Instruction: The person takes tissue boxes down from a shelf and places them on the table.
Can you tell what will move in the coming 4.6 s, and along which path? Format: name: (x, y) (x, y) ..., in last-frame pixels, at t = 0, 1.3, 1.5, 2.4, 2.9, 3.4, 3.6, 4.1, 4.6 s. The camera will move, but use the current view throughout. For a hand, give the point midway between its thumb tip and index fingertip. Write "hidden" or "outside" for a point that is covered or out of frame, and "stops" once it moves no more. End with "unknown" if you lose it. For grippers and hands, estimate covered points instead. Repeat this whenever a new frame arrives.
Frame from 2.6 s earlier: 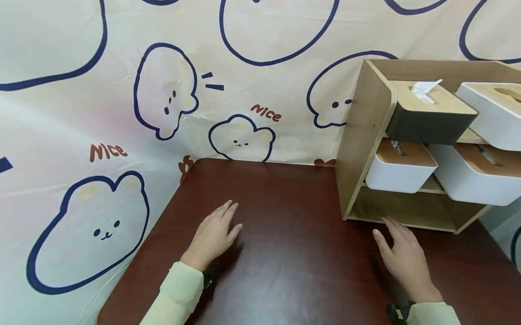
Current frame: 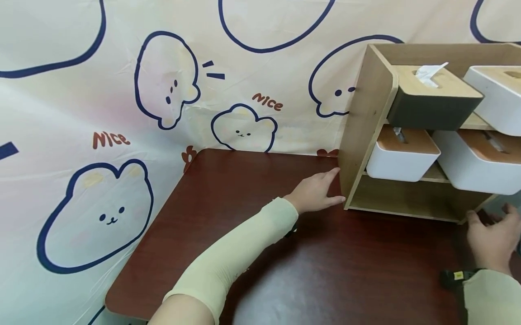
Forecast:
wooden shelf unit: (427, 135) (428, 136) (428, 136) (429, 135) (428, 135) (417, 134) (413, 135) (409, 134) (405, 135)
long white tissue box with pale wood lid: (501, 98) (501, 98) (501, 98) (501, 98) (508, 99) (498, 99) (496, 99) (492, 99) (487, 100)
left hand: (337, 184) (352, 177) (353, 174) (348, 178) (347, 178) (337, 178) (334, 178) (330, 178) (325, 179)
right hand: (489, 210) (472, 198) (475, 201) (480, 204) (471, 207) (463, 204) (458, 202) (454, 206) (447, 200)

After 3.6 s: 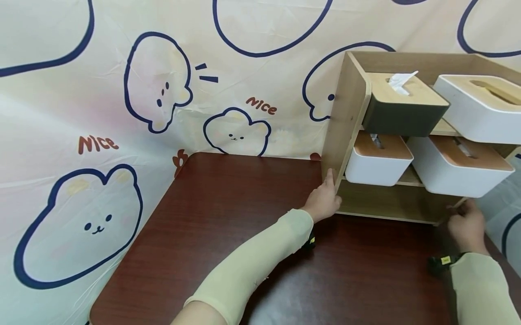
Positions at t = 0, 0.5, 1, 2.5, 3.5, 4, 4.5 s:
wooden shelf unit: (405, 140) (401, 140) (397, 140) (375, 142) (361, 142) (353, 142) (344, 142)
long white tissue box with pale wood lid: (485, 107) (481, 107) (475, 107) (445, 108) (427, 108) (416, 108) (404, 107)
left hand: (329, 182) (325, 183) (319, 183) (299, 183) (287, 183) (281, 184) (273, 184)
right hand: (448, 205) (444, 209) (437, 204) (414, 196) (401, 196) (394, 193) (385, 193)

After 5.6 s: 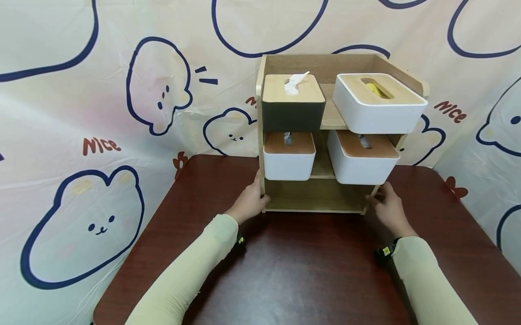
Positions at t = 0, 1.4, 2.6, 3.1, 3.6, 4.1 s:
wooden shelf unit: (325, 136) (310, 136) stops
long white tissue box with pale wood lid: (378, 102) (362, 101) stops
left hand: (261, 180) (247, 179) (247, 176) (247, 180) (247, 188) (247, 187)
right hand: (366, 188) (352, 187) (349, 187) stops

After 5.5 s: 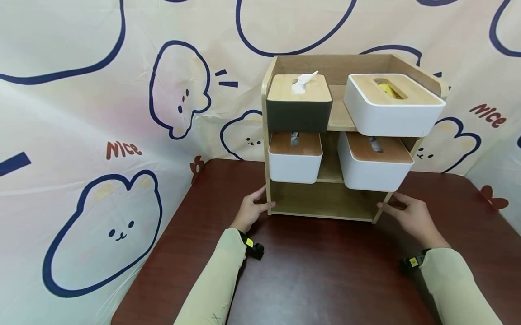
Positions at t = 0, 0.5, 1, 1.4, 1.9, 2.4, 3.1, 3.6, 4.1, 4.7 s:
right hand: (377, 197) (379, 198) (384, 195) (400, 187) (407, 180) (417, 170) (417, 157) (412, 153) (394, 144) (376, 134)

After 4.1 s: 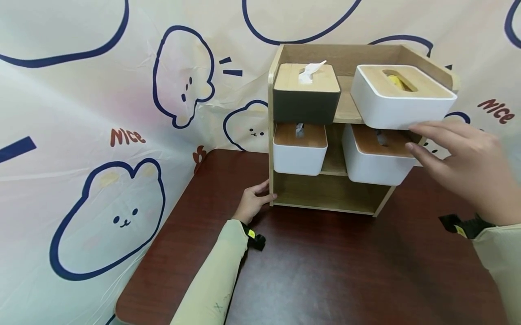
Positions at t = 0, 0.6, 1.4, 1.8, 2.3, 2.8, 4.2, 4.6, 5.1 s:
right hand: (402, 138) (385, 127) (352, 116) (348, 107) (354, 94) (364, 101) (362, 87) (367, 90) (376, 91)

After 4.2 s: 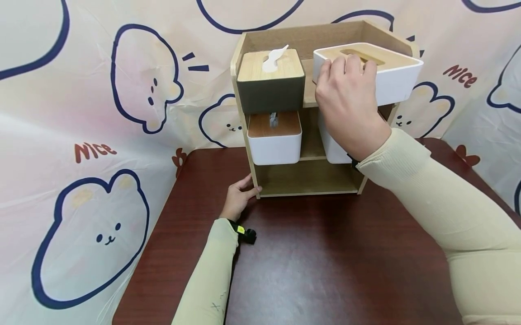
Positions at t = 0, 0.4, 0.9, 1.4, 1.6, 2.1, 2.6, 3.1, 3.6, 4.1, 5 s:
long white tissue box with pale wood lid: (366, 73) (365, 75) (365, 78) (366, 79) (365, 79) (366, 80) (366, 79) (367, 80) (369, 82) (374, 82) (381, 89)
right hand: (324, 70) (329, 73) (337, 73) (338, 77) (338, 78) (339, 84) (336, 80) (338, 85) (342, 87) (354, 85) (386, 101)

